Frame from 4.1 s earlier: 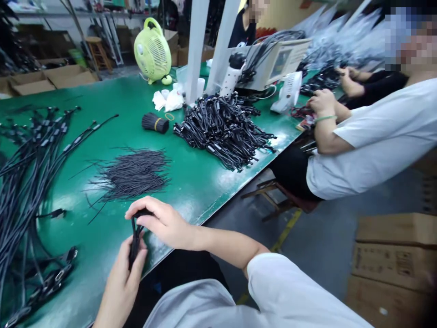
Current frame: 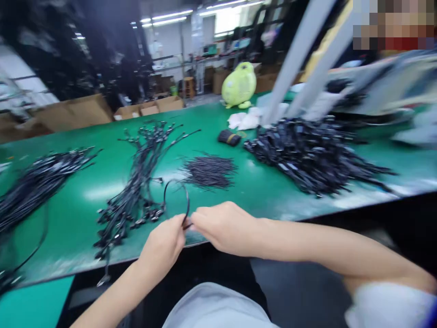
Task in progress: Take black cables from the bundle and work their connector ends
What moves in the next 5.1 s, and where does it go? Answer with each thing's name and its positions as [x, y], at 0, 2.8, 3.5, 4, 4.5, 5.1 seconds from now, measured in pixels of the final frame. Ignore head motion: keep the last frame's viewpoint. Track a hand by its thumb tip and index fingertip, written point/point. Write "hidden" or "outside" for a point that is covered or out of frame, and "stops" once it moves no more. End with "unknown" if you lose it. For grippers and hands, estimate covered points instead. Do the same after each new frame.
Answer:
black cable with connectors: [183, 196] hidden hidden [201, 246] [206, 232] [191, 211]

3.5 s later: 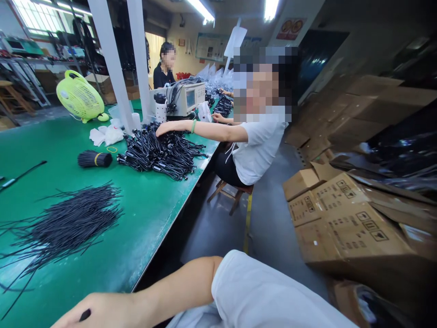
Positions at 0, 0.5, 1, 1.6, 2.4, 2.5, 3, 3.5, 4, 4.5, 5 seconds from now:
black cable with connectors: hidden outside outside outside outside outside outside outside outside [95, 265] [163, 133]
black twist tie: hidden hidden hidden [100, 228] hidden hidden hidden outside outside hidden hidden

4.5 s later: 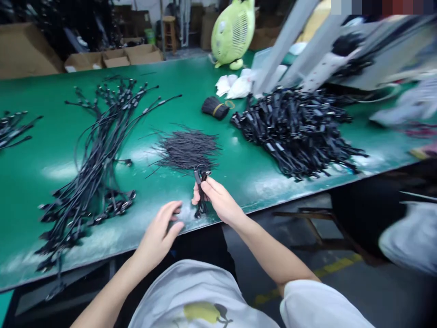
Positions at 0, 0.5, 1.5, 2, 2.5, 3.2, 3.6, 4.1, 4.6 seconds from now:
black cable with connectors: [201, 192] [332, 99] hidden hidden hidden hidden hidden hidden hidden
black cable with connectors: hidden hidden [112, 144] [21, 78] [113, 211] [106, 199] [120, 194] [115, 188] [151, 228]
left hand: [178, 219]/[182, 206] [171, 221]/[176, 210] [69, 218]/[72, 205] outside [61, 241]/[86, 236] [36, 245]/[77, 214] [84, 230]/[104, 220] [94, 232]/[100, 198] [154, 245]/[160, 257]
right hand: [199, 182]/[194, 190] [332, 85]/[319, 100] [116, 143]/[118, 145] unknown

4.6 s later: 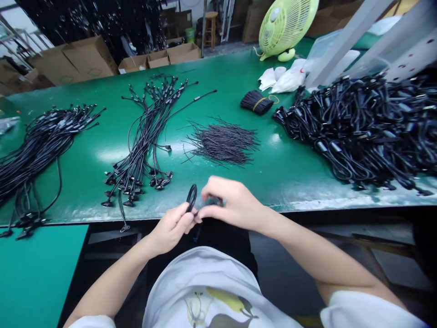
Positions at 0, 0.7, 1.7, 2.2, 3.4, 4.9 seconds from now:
black cable with connectors: [193, 199] [198, 215] [202, 216] [213, 226] [207, 184] [196, 200]
black twist tie: hidden hidden hidden hidden [204, 186] [197, 197]
left hand: [195, 211]/[197, 224] [204, 213]/[204, 219] [204, 215]/[203, 229] [210, 231]/[204, 240] [209, 187]/[211, 180] unknown
right hand: [196, 213]/[203, 204] [196, 191]/[184, 197] [208, 214]/[204, 210] [215, 231]/[224, 230] [220, 188]/[221, 194] [200, 192]/[202, 200]

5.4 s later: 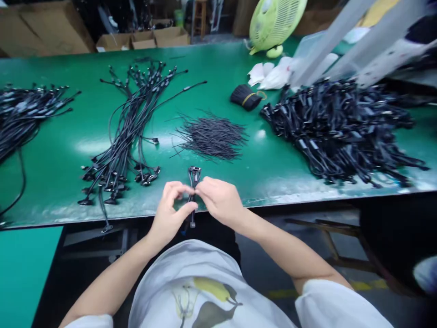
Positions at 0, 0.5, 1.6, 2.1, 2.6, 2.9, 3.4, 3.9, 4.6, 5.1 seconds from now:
black cable with connectors: [193, 194] [186, 188] [359, 114] hidden hidden hidden hidden hidden hidden hidden
black cable with connectors: hidden hidden hidden hidden [132, 127] [107, 89] outside [168, 201] [156, 186] [158, 186]
left hand: [192, 199]/[191, 194] [189, 188]/[195, 181] [200, 202]/[207, 199] [196, 199]/[205, 200] [104, 180]/[97, 168] [85, 173]/[60, 156] [44, 183]/[95, 159] [124, 211]/[140, 204] [105, 200]/[119, 195] [133, 205]/[146, 211]
right hand: [195, 193]/[195, 200] [198, 185]/[201, 192] [364, 100]/[339, 112] [321, 95]/[315, 95] [138, 128]/[136, 128] [104, 59]/[102, 62] unknown

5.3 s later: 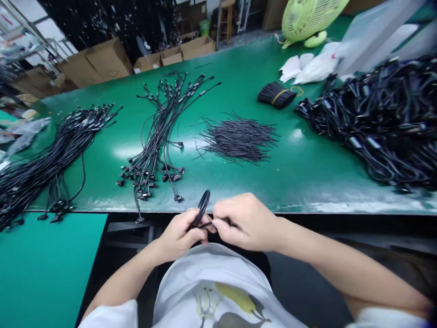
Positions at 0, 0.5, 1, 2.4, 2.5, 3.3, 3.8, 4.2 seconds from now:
black cable with connectors: [203, 210] [208, 206] [210, 222] [223, 216] [222, 213] [215, 206] [221, 223] [212, 202]
left hand: [207, 225]/[210, 228] [196, 202]/[203, 223] [217, 230]/[223, 236] [223, 218]/[236, 230] [223, 213]/[234, 224] [217, 206]/[218, 220] [217, 224]/[214, 226] [216, 197]/[210, 211]
right hand: [212, 224]/[219, 228] [208, 189]/[203, 194] [205, 197]/[195, 200] [209, 188]/[212, 198] [208, 186]/[211, 195] [221, 204]/[219, 200] [218, 233]/[231, 228] [223, 200]/[216, 191]

